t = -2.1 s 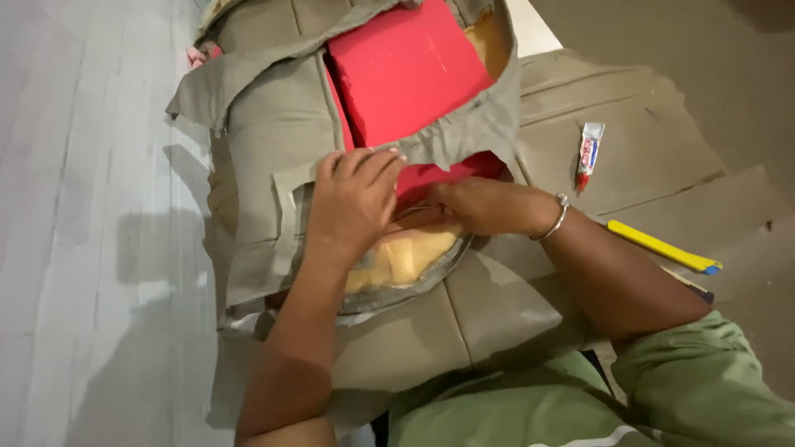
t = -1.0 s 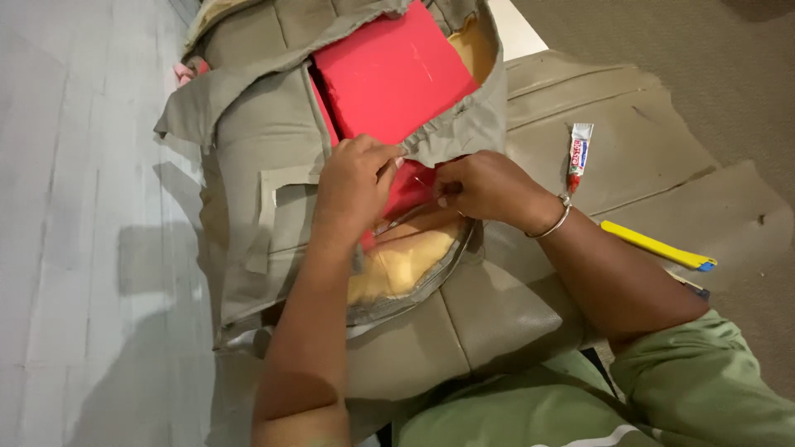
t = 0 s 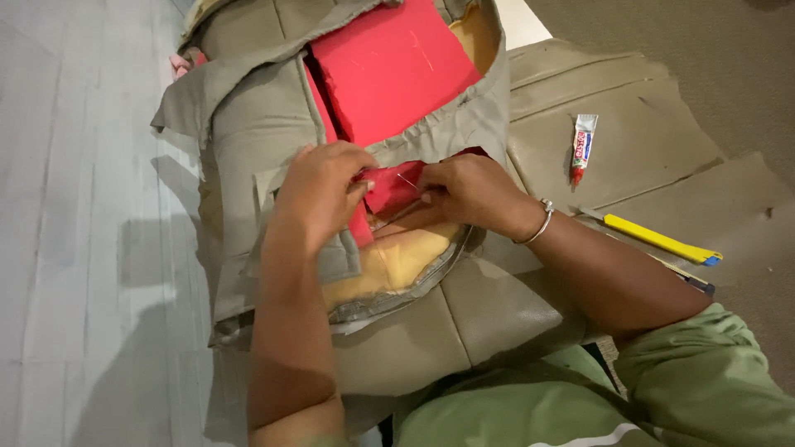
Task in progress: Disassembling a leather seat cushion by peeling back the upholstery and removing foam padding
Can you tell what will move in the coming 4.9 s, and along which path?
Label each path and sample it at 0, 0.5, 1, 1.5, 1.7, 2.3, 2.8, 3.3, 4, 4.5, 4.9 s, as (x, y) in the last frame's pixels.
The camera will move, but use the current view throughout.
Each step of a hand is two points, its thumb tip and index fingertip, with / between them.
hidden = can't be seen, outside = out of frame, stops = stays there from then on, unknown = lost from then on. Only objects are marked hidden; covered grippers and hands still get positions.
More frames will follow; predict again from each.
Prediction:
metal sewing needle: (407, 183) (398, 183) (392, 172) (387, 197) (387, 190) (383, 187) (373, 177) (387, 192) (371, 171) (369, 173) (378, 176)
left hand: (367, 186)/(374, 168) (362, 174)/(368, 170) (367, 178)/(368, 174) (355, 180)/(357, 171) (355, 181)/(356, 171) (353, 176)/(352, 173) (365, 181)/(360, 176) stops
right hand: (427, 199)/(424, 188) (415, 203)/(417, 195) (401, 192)/(401, 184) (407, 217)/(404, 208) (403, 210)/(400, 201) (395, 205)/(396, 202) (383, 193)/(382, 191) (397, 215)/(399, 204) (385, 197)/(385, 194) (405, 209)/(408, 198) (397, 205)/(397, 198)

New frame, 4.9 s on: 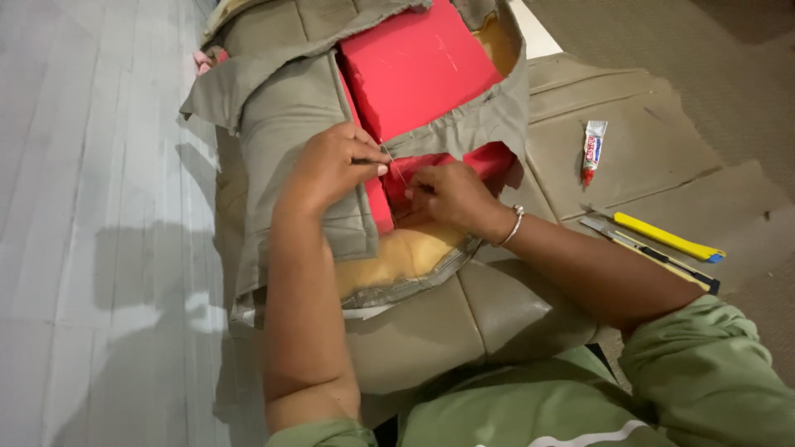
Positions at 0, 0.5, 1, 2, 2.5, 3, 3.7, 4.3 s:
grey leather seat cushion cover: (453, 132) (480, 112) (470, 121) (454, 135) (449, 136) (452, 132) (455, 133) (464, 127)
metal sewing needle: (397, 169) (392, 163) (387, 149) hidden hidden hidden (412, 242) (473, 125)
left hand: (384, 172)/(384, 163) (385, 172)/(386, 164) (382, 172)/(381, 162) (383, 170)/(386, 163) (384, 172)/(382, 165) (384, 170)/(383, 167) (380, 169)/(378, 162) (447, 168)/(453, 138)
right hand: (415, 197)/(415, 191) (407, 153)/(414, 150) (394, 157)/(394, 156) outside (519, 87)/(510, 64) (419, 205)/(431, 205) (409, 247)/(409, 232) (488, 135)/(484, 119)

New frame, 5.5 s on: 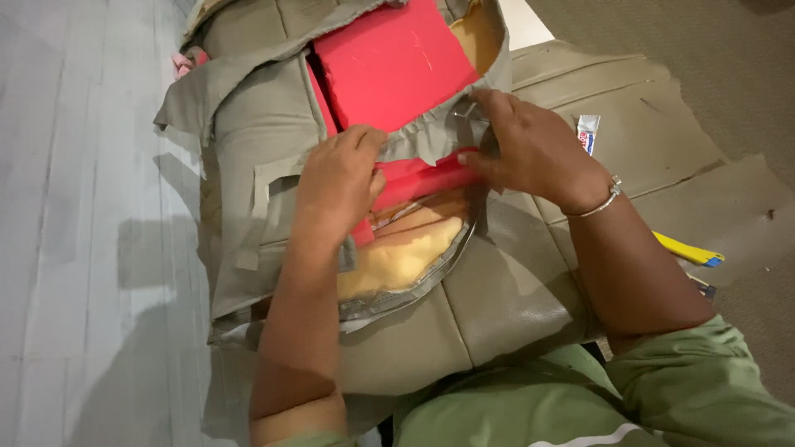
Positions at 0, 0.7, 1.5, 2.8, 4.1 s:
metal sewing needle: (462, 114) (465, 115) (469, 120) hidden (386, 206)
left hand: (377, 174)/(383, 141) (369, 195)/(382, 165) (366, 183)/(371, 150) (371, 147)/(367, 128) (380, 162)/(383, 148)
right hand: (466, 158)/(475, 96) (495, 159)/(488, 109) (487, 149)/(481, 125) (388, 261)/(383, 247) (391, 205)/(404, 194)

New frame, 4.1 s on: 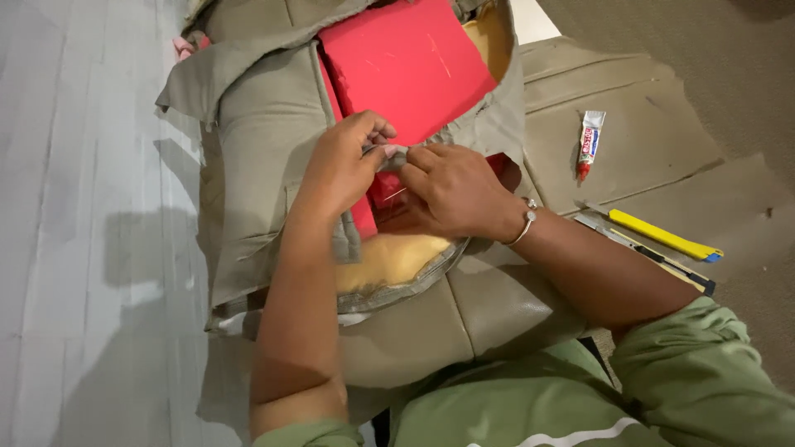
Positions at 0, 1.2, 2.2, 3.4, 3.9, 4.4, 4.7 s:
grey leather seat cushion cover: (452, 134) (452, 131) (472, 124) (473, 122) (473, 124) (468, 122) (467, 122)
metal sewing needle: (395, 195) (409, 195) (536, 57) hidden hidden hidden hidden
left hand: (390, 151)/(393, 137) (390, 143)/(392, 126) (460, 152)/(462, 144) (469, 171)/(465, 165) (477, 158)/(476, 157) (466, 161)/(473, 144) (468, 160)/(474, 147)
right hand: (400, 194)/(414, 184) (412, 201)/(408, 180) (513, 98)/(502, 85) (485, 131)/(489, 134) (486, 122)/(487, 128) stops

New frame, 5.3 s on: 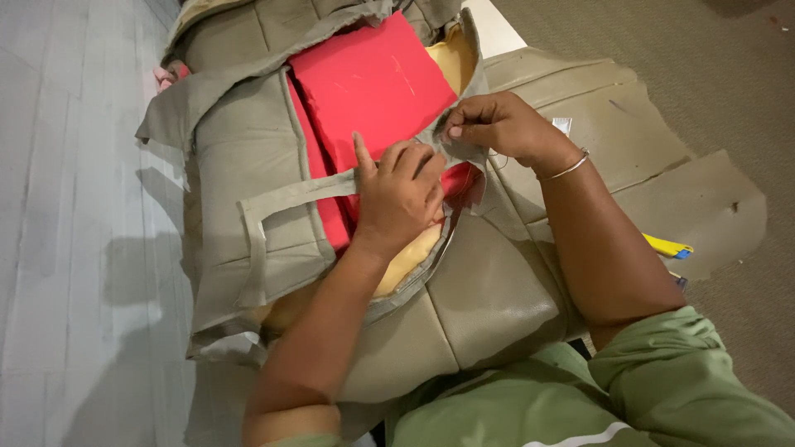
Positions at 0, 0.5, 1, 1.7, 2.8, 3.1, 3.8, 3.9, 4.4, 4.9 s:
grey leather seat cushion cover: (434, 137) (435, 136) (433, 134) (433, 147) (420, 133) (423, 133) (407, 142) (405, 148) (392, 156) (393, 156)
metal sewing needle: hidden hidden hidden hidden (435, 136) (439, 122) (436, 128) (427, 132) (412, 171) (414, 175)
left hand: (435, 177)/(441, 161) (435, 175)/(442, 172) (446, 182)/(446, 161) (414, 162)/(416, 153) (418, 162)/(416, 153) (425, 181)/(424, 179) (360, 170)/(363, 163) (359, 176)/(363, 165) (347, 158)/(354, 147) (372, 181)/(369, 176)
right hand: (448, 132)/(454, 137) (445, 133)/(449, 140) (448, 132)/(450, 137) (446, 130)/(449, 132) (439, 143)/(435, 134) (445, 131)/(442, 126) (444, 136)/(439, 127) (436, 155)/(426, 125) (421, 168)/(410, 160) (422, 171)/(412, 165)

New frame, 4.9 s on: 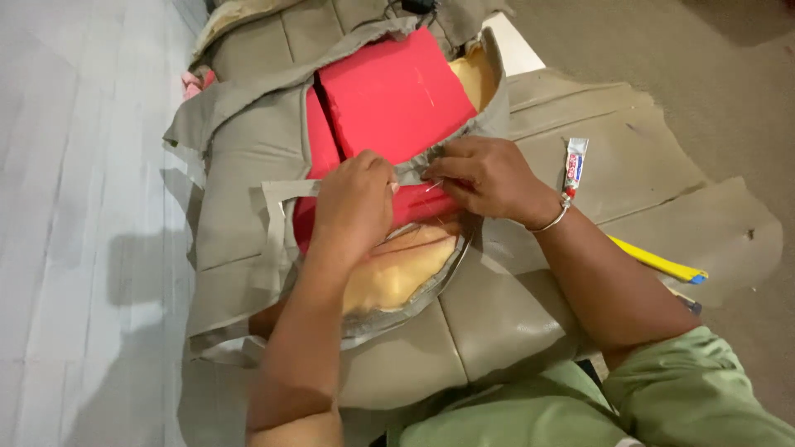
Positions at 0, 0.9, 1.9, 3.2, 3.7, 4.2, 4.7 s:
grey leather seat cushion cover: (414, 168) (415, 170) (413, 166) (422, 163) (427, 162) (406, 179) (402, 181)
metal sewing needle: (434, 186) (436, 189) (438, 187) (440, 181) (420, 196) (416, 197) (408, 225)
left hand: (391, 191)/(388, 186) (393, 184)/(387, 185) (389, 178)/(381, 170) (398, 174)/(400, 148) (413, 188)/(422, 169) (365, 196)/(374, 175) (375, 200)/(378, 177)
right hand: (442, 183)/(433, 177) (442, 185)/(432, 176) (442, 182)/(431, 178) (446, 178)/(445, 173) (418, 193)/(415, 176) (421, 197)/(420, 193) (408, 218)/(416, 216)

